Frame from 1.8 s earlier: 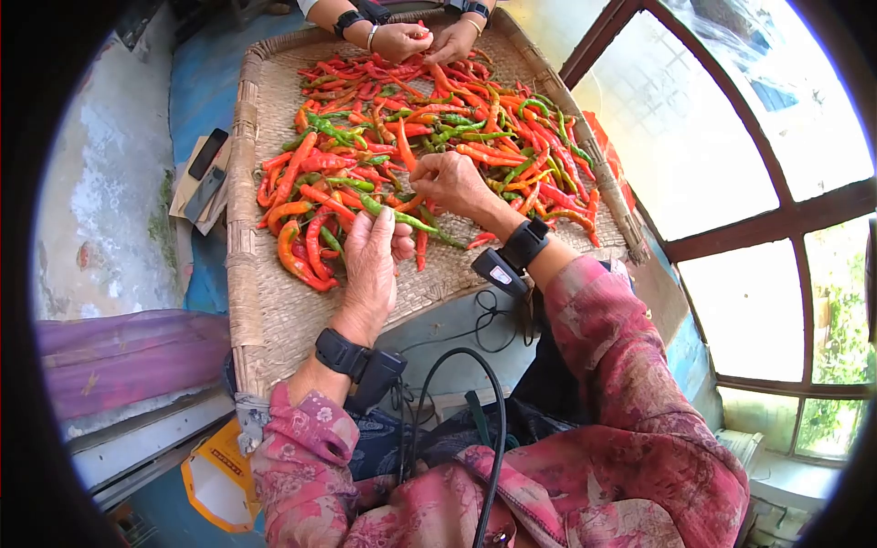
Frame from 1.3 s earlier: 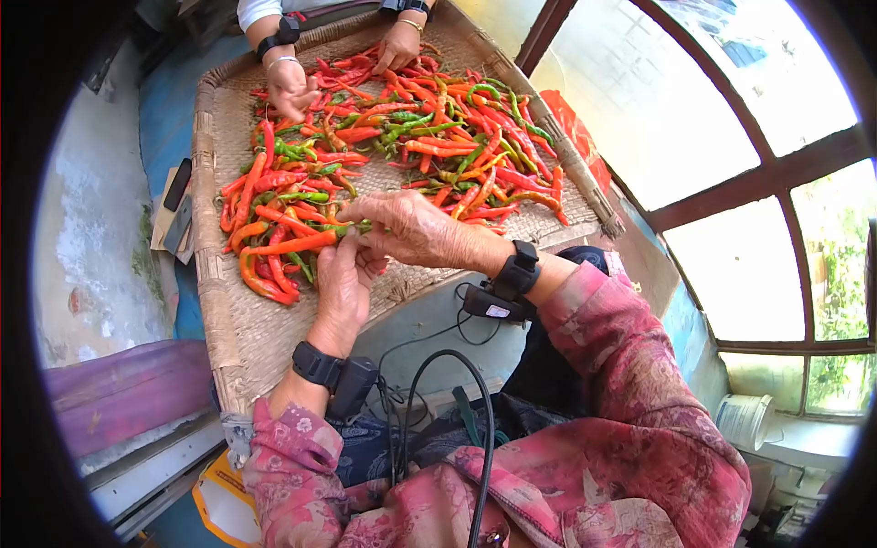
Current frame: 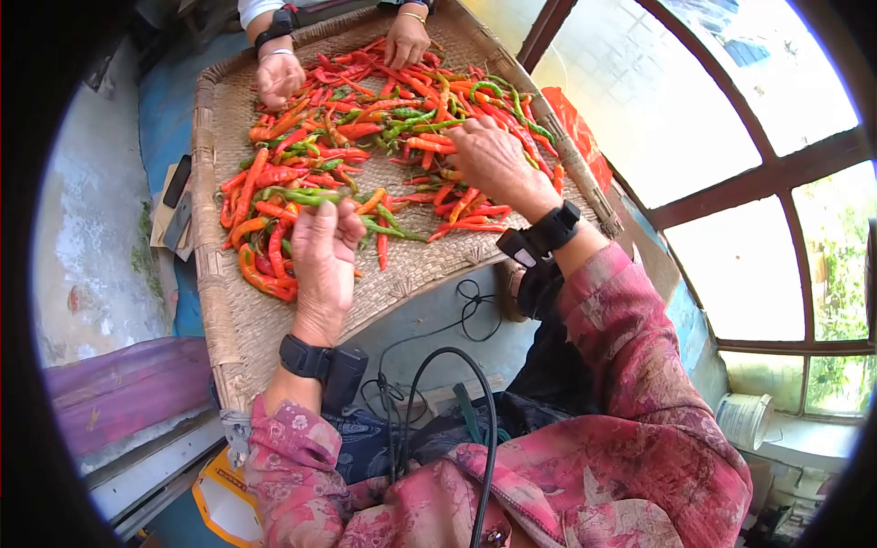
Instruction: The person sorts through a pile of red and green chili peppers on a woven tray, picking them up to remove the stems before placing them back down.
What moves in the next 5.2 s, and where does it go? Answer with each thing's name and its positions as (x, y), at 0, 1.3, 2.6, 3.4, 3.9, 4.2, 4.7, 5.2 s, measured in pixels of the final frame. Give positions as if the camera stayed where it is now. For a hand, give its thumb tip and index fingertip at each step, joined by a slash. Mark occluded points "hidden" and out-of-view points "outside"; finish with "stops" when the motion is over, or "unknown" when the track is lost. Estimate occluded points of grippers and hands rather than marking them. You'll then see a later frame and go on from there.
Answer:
long green chili: (312, 196) (286, 203) (286, 203) hidden hidden hidden hidden hidden
curved red chili: (432, 144) (402, 219) (378, 208) (269, 209) (309, 212) stops
curved yellow chili: hidden hidden hidden hidden (488, 171) (471, 193) (449, 184) (388, 213)
brownish orange chili: hidden hidden hidden hidden (431, 136) (389, 182) (257, 181) (245, 230)
plump green chili: hidden hidden hidden hidden (454, 139) (422, 178) (403, 166) (375, 188)
slender orange-red chili: hidden hidden hidden hidden hidden (437, 145) (383, 168) (375, 171)
left hand: (322, 203)/(331, 198) (345, 203)/(350, 205) (377, 216)/(383, 209) (247, 204)/(266, 198) (283, 198)/(264, 181) (371, 209)/(358, 185) (292, 191)/(302, 191) (399, 223)/(408, 229)
right hand: (455, 155)/(462, 142) (425, 244)/(445, 240) (390, 223)/(395, 222) (421, 165)/(421, 157) (458, 116)/(451, 125) (419, 152)/(412, 162) (399, 143)/(386, 152) (365, 174)/(368, 173)

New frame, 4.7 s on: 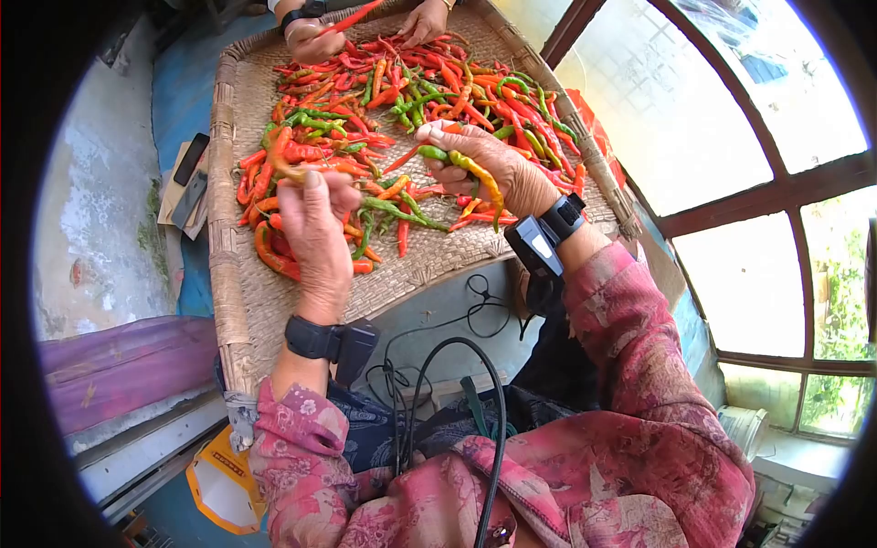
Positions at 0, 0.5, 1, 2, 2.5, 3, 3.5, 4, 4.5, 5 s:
curved yellow chili: (480, 174) (415, 199) (386, 174) (334, 189) hidden hidden hidden hidden hidden hidden
brownish orange chili: (281, 158) (264, 207) (264, 207) (264, 207) (264, 207) hidden hidden hidden hidden hidden
plump green chili: (433, 153) (401, 173) (413, 136) (403, 192) (358, 167) hidden hidden hidden hidden hidden
slender orange-red chili: (411, 153) (401, 157) (408, 128) (410, 161) (446, 114) (341, 156) hidden hidden hidden hidden
orange chili: hidden hidden hidden hidden hidden hidden hidden (394, 169) (378, 149) (387, 133)
left hand: (319, 169)/(328, 170) (428, 209)/(433, 216) (388, 187)/(403, 194) (381, 190)/(390, 186) (333, 189)/(356, 178) (415, 205)/(423, 199) (397, 195)/(386, 179) (424, 214)/(418, 200) (418, 215)/(415, 206) (429, 229)/(431, 225)
right hand: (432, 129)/(418, 138) (393, 158)/(395, 158) (420, 119)/(415, 121) (404, 169)/(394, 159) (456, 113)/(454, 111) (435, 146)/(424, 124) (442, 189)/(443, 182) (396, 148)/(404, 145) (419, 173)/(409, 152) (402, 154)/(415, 149)

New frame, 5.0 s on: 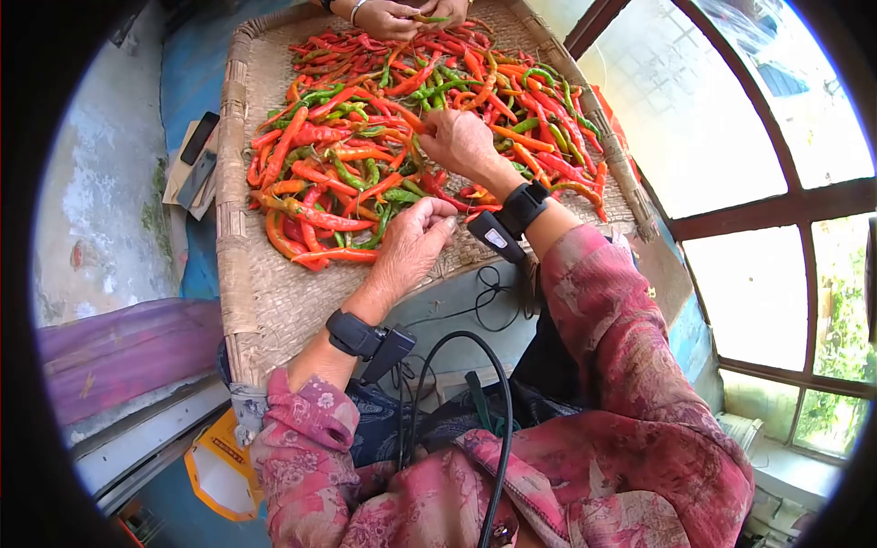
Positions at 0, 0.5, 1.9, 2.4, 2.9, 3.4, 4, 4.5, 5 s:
orange chili: (407, 118) (417, 167) hidden hidden hidden hidden hidden hidden hidden
straight red chili: hidden hidden hidden hidden (434, 160) (421, 173) hidden hidden hidden
curved brownish red chili: hidden hidden hidden hidden (420, 170) (435, 196) (435, 181) (297, 178) (297, 178)
left hand: (450, 220)/(451, 216) (452, 223)/(455, 224) (386, 174)/(413, 178) (453, 211)/(459, 225) (450, 196)/(447, 183) (442, 200)/(438, 199) (432, 193)/(442, 191) (350, 162)/(357, 129) (401, 179)/(409, 168)
right hand: (423, 140)/(436, 136) (456, 205)/(465, 200) (489, 170)/(491, 165) (502, 196)/(507, 188) (433, 183)/(436, 181) (433, 138)/(436, 150) (457, 147)/(435, 136) (464, 151)/(465, 147) (417, 149)/(428, 146)

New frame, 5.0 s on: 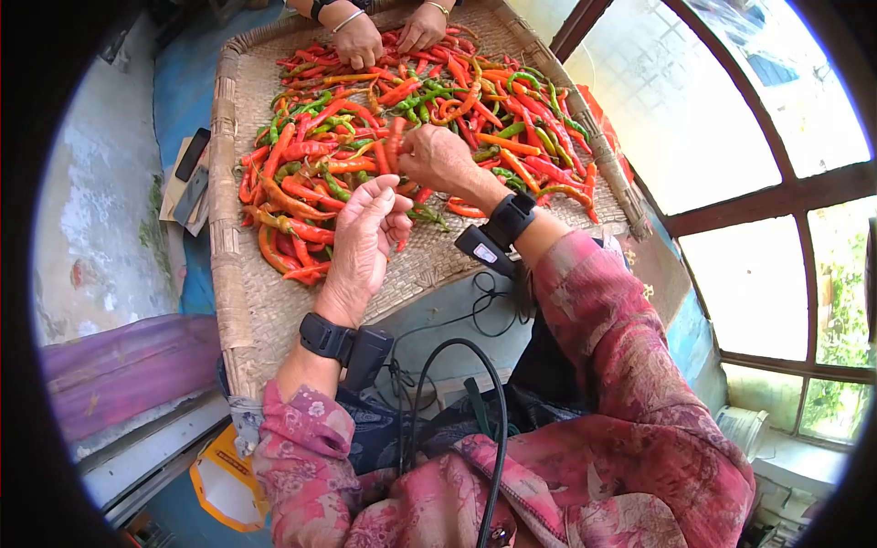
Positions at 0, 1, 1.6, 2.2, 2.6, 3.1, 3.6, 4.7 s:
thick orange-red chili: (395, 144) (371, 169) hidden hidden hidden hidden hidden hidden
long red chili: hidden (469, 202) (469, 190) (471, 154) (494, 145) (494, 197) hidden hidden
left hand: (387, 192)/(394, 180) (310, 178)/(334, 167) (359, 177)/(363, 166) (440, 205)/(439, 199) (485, 172)/(487, 172) (534, 198)/(521, 183) (327, 163)/(351, 166) (444, 159)/(446, 171)
right hand: (404, 160)/(415, 156) (474, 206)/(486, 196) (493, 187)/(491, 176) (483, 186)/(485, 177) (516, 179)/(514, 182) (541, 204)/(533, 197) (614, 114)/(599, 110) (535, 170)/(527, 165)

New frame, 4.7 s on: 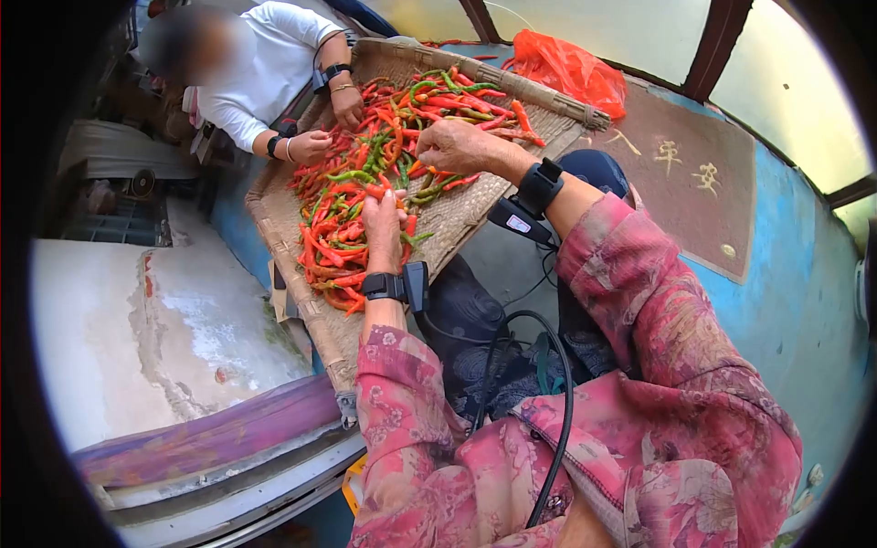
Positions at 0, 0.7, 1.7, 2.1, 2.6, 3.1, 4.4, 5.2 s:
light green chili: (354, 175) (346, 195) (307, 229) (307, 247) (307, 247) (307, 247) hidden hidden
olive green chili: hidden hidden hidden hidden (429, 175) (424, 181) (373, 200) hidden
left hand: (384, 190)/(396, 193) (389, 206)/(401, 211) (318, 211)/(330, 206) (392, 187)/(407, 189) (366, 191)/(377, 184) (421, 202)/(416, 190) (380, 202)/(385, 195) (432, 183)/(418, 174)
right hand: (425, 157)/(426, 156) (382, 190)/(394, 197) (392, 168)/(408, 169) (384, 170)/(393, 174) (409, 113)/(416, 120) (400, 117)/(406, 120) (403, 208)/(401, 207) (405, 116)/(410, 118)

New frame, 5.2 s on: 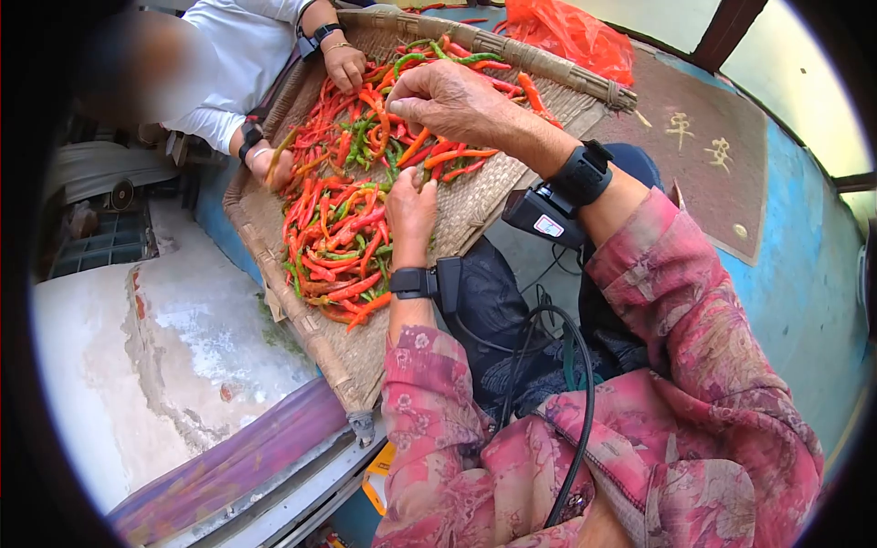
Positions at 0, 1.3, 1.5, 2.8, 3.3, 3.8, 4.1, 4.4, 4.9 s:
pair of red and orange chilies: hidden (447, 167) (447, 167) (449, 165) (422, 178) (353, 256) hidden hidden hidden
left hand: (429, 177)/(410, 165) (321, 250)/(330, 225) (330, 219)/(334, 201) (437, 169)/(426, 158) (410, 195)/(412, 191) (389, 203)/(395, 192) (451, 183)/(446, 172) (439, 189)/(437, 186) (363, 228)/(371, 217)
right hand: (391, 107)/(398, 108) (381, 116)/(391, 122) (385, 112)/(393, 116) (394, 117)/(395, 114) (408, 107)/(414, 106) (406, 127)/(408, 125) (397, 130)/(402, 126) (401, 127)/(408, 121) (402, 133)/(407, 129)

